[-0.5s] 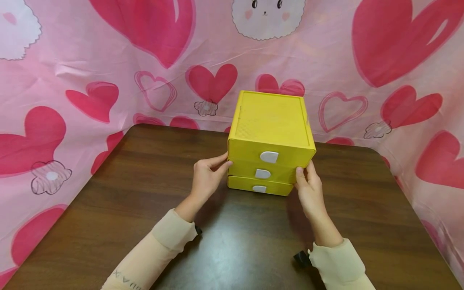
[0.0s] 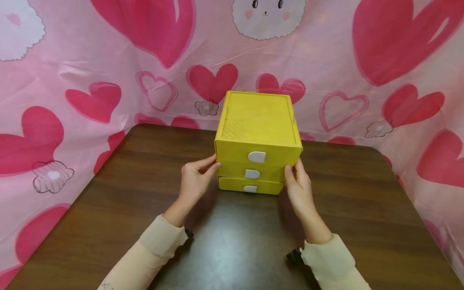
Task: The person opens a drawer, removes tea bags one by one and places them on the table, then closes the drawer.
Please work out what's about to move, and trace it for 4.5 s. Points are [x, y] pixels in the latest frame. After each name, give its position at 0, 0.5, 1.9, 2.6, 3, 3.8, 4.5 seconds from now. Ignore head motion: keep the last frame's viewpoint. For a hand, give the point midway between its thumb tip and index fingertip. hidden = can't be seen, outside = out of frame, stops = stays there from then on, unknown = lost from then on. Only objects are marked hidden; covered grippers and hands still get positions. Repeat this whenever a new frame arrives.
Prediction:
yellow drawer with white handle: [257, 156] [257, 157] [257, 158] [257, 165] [257, 171] [257, 177] [259, 179]
left hand: [218, 159] [206, 135] [221, 127] [221, 128] [221, 128] [223, 127] [224, 125]
right hand: [289, 158] [305, 155] [264, 159] [264, 174] [264, 185] [265, 199] [269, 202]

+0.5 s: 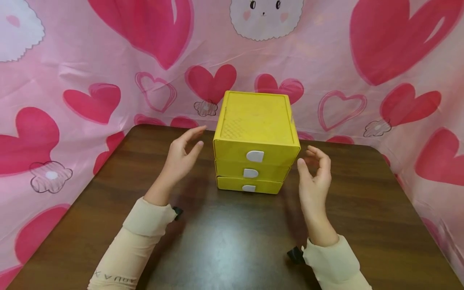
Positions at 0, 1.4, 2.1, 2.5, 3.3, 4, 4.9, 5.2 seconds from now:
yellow drawer with white handle: [255, 156] [255, 157] [255, 164] [255, 170] [255, 177] stops
left hand: [205, 135] [220, 127] [220, 128] [219, 128] [221, 127] [222, 125] stops
right hand: [303, 154] [262, 158] [263, 173] [262, 184] [264, 198] [267, 201] [276, 203] [299, 195]

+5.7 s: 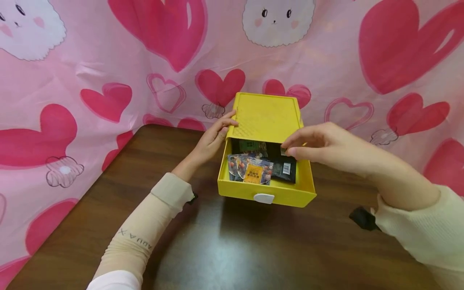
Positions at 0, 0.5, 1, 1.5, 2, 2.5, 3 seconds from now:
tea bag with orange label: [254, 172] [254, 172] [254, 172] [251, 173] [253, 173] [254, 173] [262, 164]
right hand: [286, 151] [253, 149] [248, 162] [245, 167] [246, 164] [250, 163] [262, 152]

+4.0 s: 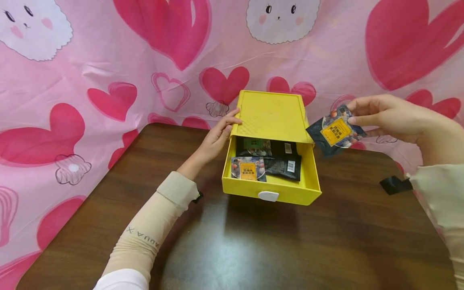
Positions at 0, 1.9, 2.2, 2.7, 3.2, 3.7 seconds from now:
tea bag with orange label: [336, 131] [335, 192] stops

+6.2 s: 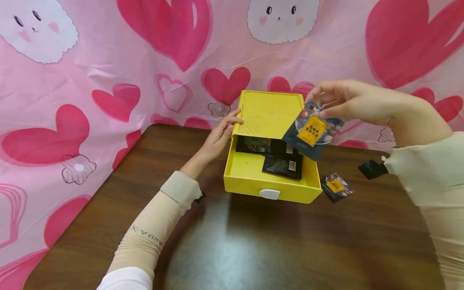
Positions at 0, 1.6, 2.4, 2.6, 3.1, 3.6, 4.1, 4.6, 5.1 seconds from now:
black tea bag with barcode: [283, 165] [283, 165] [283, 165] [283, 165] [283, 165] [283, 165] [281, 166] [279, 167] [272, 172]

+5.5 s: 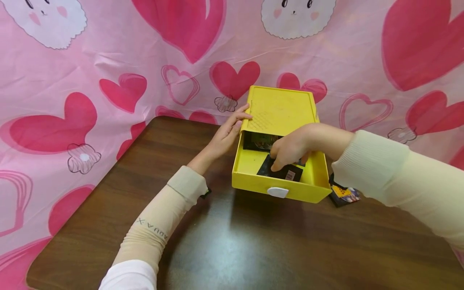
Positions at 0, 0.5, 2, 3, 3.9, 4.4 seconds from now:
black tea bag with barcode: [281, 171] [279, 171] [283, 164] [311, 157] [356, 149] [353, 187]
right hand: [271, 166] [264, 166] [270, 163] [303, 141] [357, 135] [356, 179]

